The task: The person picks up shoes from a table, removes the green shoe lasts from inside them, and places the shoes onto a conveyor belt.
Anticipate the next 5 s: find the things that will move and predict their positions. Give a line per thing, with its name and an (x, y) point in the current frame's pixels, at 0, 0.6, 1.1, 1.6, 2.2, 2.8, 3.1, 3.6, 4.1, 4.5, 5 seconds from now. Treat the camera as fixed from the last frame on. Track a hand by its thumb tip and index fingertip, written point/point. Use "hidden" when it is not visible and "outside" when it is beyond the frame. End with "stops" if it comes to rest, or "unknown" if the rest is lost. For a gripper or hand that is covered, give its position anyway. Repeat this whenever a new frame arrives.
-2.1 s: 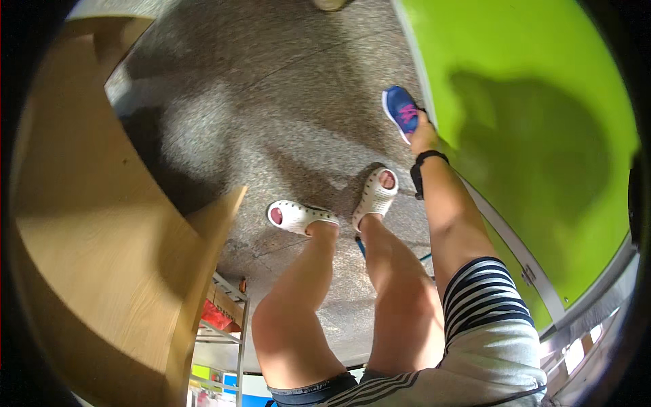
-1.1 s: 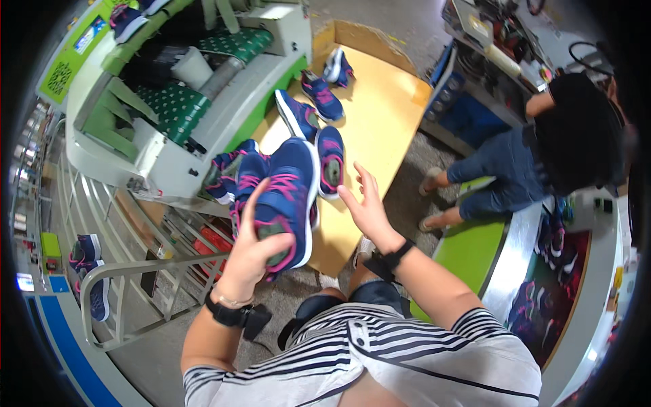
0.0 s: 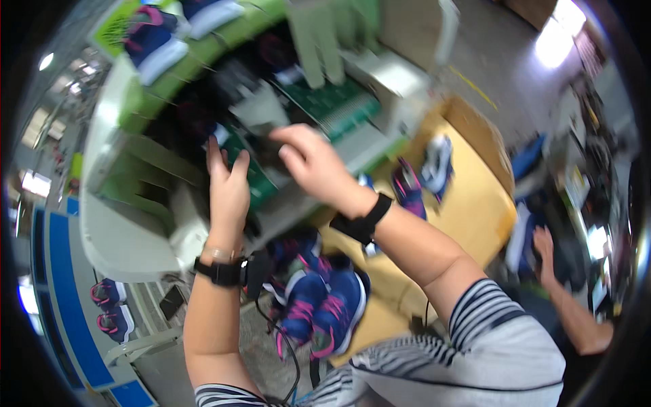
navy sneaker with pink laces: (375, 215) (375, 215) (375, 204) (289, 222) (213, 129) (208, 117) (208, 117) (208, 117) (208, 117) hidden hidden
navy sneaker with pink laces: (409, 190) (409, 190) (409, 190) (409, 190) (409, 190) (409, 190) (409, 190) (409, 190) (367, 225) (371, 229) (371, 229)
navy sneaker with pink laces: (437, 166) (437, 166) (437, 166) (437, 166) (437, 166) (437, 166) (437, 166) (437, 166) (437, 166) (437, 180) (435, 271)
navy sneaker with pink laces: hidden (427, 225) (452, 254) (438, 237) (294, 69) (294, 69) (294, 69) (294, 69) hidden hidden hidden
navy sneaker with pink laces: hidden hidden hidden hidden hidden (414, 256) (398, 275) (412, 294) (401, 281) stops
left hand: (239, 152)/(219, 140) (340, 313)/(331, 286) (390, 228)/(354, 204) (259, 242)/(288, 220) (216, 112)/(189, 113) (383, 354)/(390, 327) (382, 349)/(385, 324) (394, 182)/(426, 169) (373, 236)/(348, 242) (394, 270)/(386, 254) (409, 293)/(389, 266)
right hand: (289, 155)/(280, 138) (433, 231)/(453, 201) (449, 277)/(465, 252) (455, 256)/(468, 221) (301, 140)/(297, 112) (430, 270)/(465, 242) (408, 271)/(410, 237) (417, 313)/(433, 298) (414, 254)/(428, 235) (421, 205)/(445, 171) (431, 282)/(449, 262)

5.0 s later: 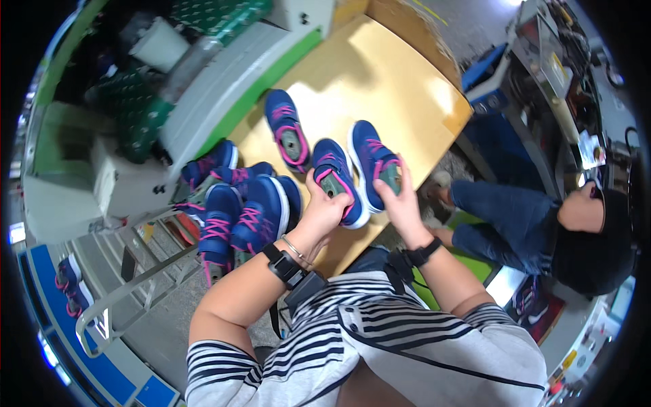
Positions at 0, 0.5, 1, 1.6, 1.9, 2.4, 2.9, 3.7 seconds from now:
navy sneaker with pink laces: (287, 129) (287, 129) (287, 129) (287, 129) (287, 129) (287, 129) (296, 120) (103, 74)
navy sneaker with pink laces: (374, 163) outside (123, 15) (123, 15) (123, 15) hidden hidden hidden
navy sneaker with pink laces: (339, 183) (120, 82) (105, 67) (105, 67) (105, 67) (105, 67) (105, 67) hidden
navy sneaker with pink laces: hidden hidden (324, 76) (324, 76) (324, 76) (335, 71) (373, 95) outside
left hand: (349, 195)/(323, 168) (121, 81)/(102, 87) (155, 152)/(130, 121) (272, 287)/(247, 261) (263, 295)/(252, 274) (327, 210)/(309, 169) (305, 128)/(287, 117) (155, 118)/(127, 94)
right hand: (377, 181)/(398, 156) outside (224, 203)/(211, 180) (276, 273)/(293, 226) (321, 227)/(326, 192) (338, 97)/(322, 77) (372, 120)/(398, 98) (200, 89)/(196, 56)

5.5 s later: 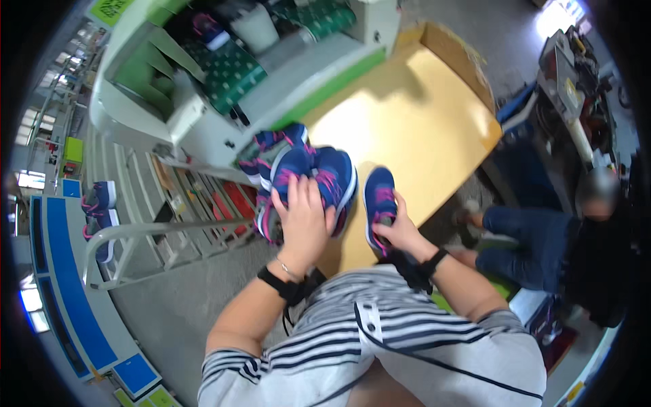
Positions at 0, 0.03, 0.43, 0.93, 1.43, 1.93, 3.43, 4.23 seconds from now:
navy sneaker with pink laces: (380, 209) (381, 204) (267, 41) (226, 34) (226, 34) (226, 34) hidden hidden
navy sneaker with pink laces: (334, 183) (334, 183) (285, 195) (294, 93) outside outside hidden hidden
navy sneaker with pink laces: (289, 178) (289, 178) (289, 178) (289, 178) (289, 178) (289, 178) (312, 199) (368, 198)
left hand: (329, 212)/(310, 180) (330, 215)/(313, 183) (346, 220)/(356, 195) (296, 91)/(276, 72) (283, 93)/(285, 79) (236, 242)/(232, 227) (306, 193)/(301, 157) (352, 212)/(365, 200)
right hand: (376, 229)/(397, 196) (378, 224)/(399, 192) (277, 48)/(284, 14) (315, 61)/(328, 23) (289, 6)/outside (412, 88)/(419, 76) (370, 289)/(382, 275) (384, 379)/(386, 376)

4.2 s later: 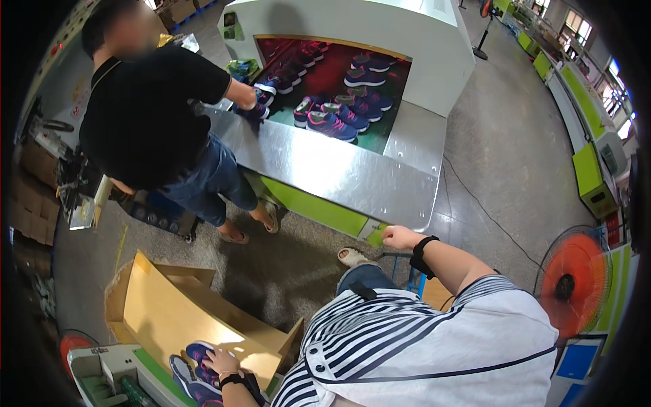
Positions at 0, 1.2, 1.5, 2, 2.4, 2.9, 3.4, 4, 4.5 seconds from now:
navy sneaker with pink laces: (206, 361) (214, 392) (216, 400) stops
navy sneaker with pink laces: (332, 125) (279, 216) (289, 303) (280, 321) (276, 325) (257, 322) (266, 324) stops
left hand: (232, 359)/(224, 350) (297, 280)/(258, 284) (263, 310)/(263, 305) (263, 330)/(265, 327) (261, 332)/(262, 325) (256, 328)/(254, 316) (255, 334)/(255, 330) (262, 331)/(264, 329) (260, 338)/(260, 331)
right hand: (385, 243)/(383, 239) (273, 214)/(255, 207) (269, 295)/(256, 287) (292, 313)/(279, 302) (293, 318)/(271, 312) (275, 306)/(255, 322) (279, 308)/(260, 305) (277, 317)/(268, 306) (282, 314)/(260, 312)

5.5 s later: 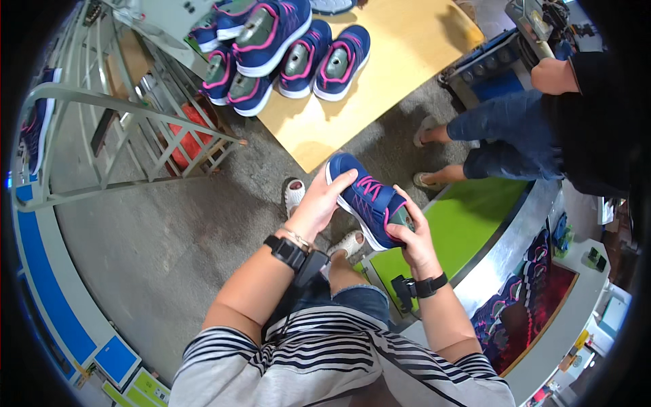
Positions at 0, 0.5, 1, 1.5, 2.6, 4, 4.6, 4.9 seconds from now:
navy sneaker with pink laces: (368, 201) (314, 114) (316, 112) (304, 118) (316, 153) (412, 102) (390, 49) (390, 49)
left hand: (355, 173)/(359, 168) (303, 146)/(279, 115) (316, 137)/(287, 113) (269, 145)/(267, 114) (293, 172)/(307, 147) (300, 117)/(312, 111) (306, 168)/(307, 164) (368, 201)/(364, 195)
right hand: (388, 227)/(393, 188) (322, 137)/(333, 78) (324, 136)/(334, 89) (338, 135)/(349, 95) (356, 146)/(352, 133) (413, 118)/(418, 104) (406, 104)/(405, 99) (470, 315)/(466, 315)

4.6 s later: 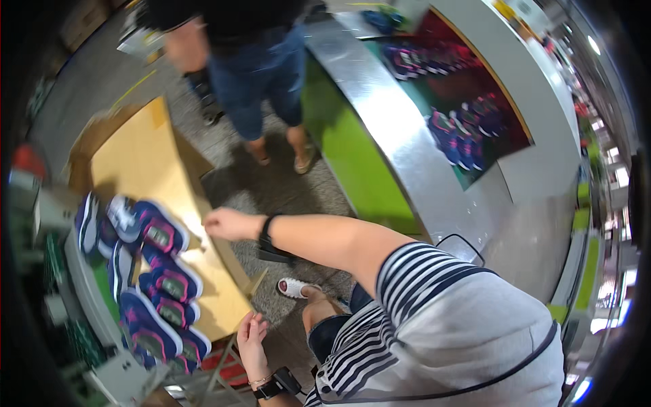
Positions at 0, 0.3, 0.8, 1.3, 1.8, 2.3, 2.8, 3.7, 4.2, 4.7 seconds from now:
navy sneaker with pink laces: (442, 137) (442, 137) (436, 117) (287, 288) (279, 280) (274, 277) (262, 267) (284, 278) (270, 283) (252, 299)
left hand: (255, 320)/(254, 313) (290, 275)/(287, 271) (329, 262)/(320, 257) (285, 280)/(264, 267) (260, 279)/(262, 275) (256, 276)/(258, 268) (250, 274)/(255, 252) (258, 281)/(256, 276) (258, 288)/(251, 266) (236, 325)/(217, 325)
right hand: (209, 227)/(205, 222) (442, 154)/(442, 157) (439, 128)/(453, 126) (277, 271)/(250, 257) (302, 286)/(285, 254) (301, 279)/(273, 259) (298, 268)/(261, 272) (288, 269)/(275, 253) (283, 284)/(260, 267) (258, 285)/(227, 270)

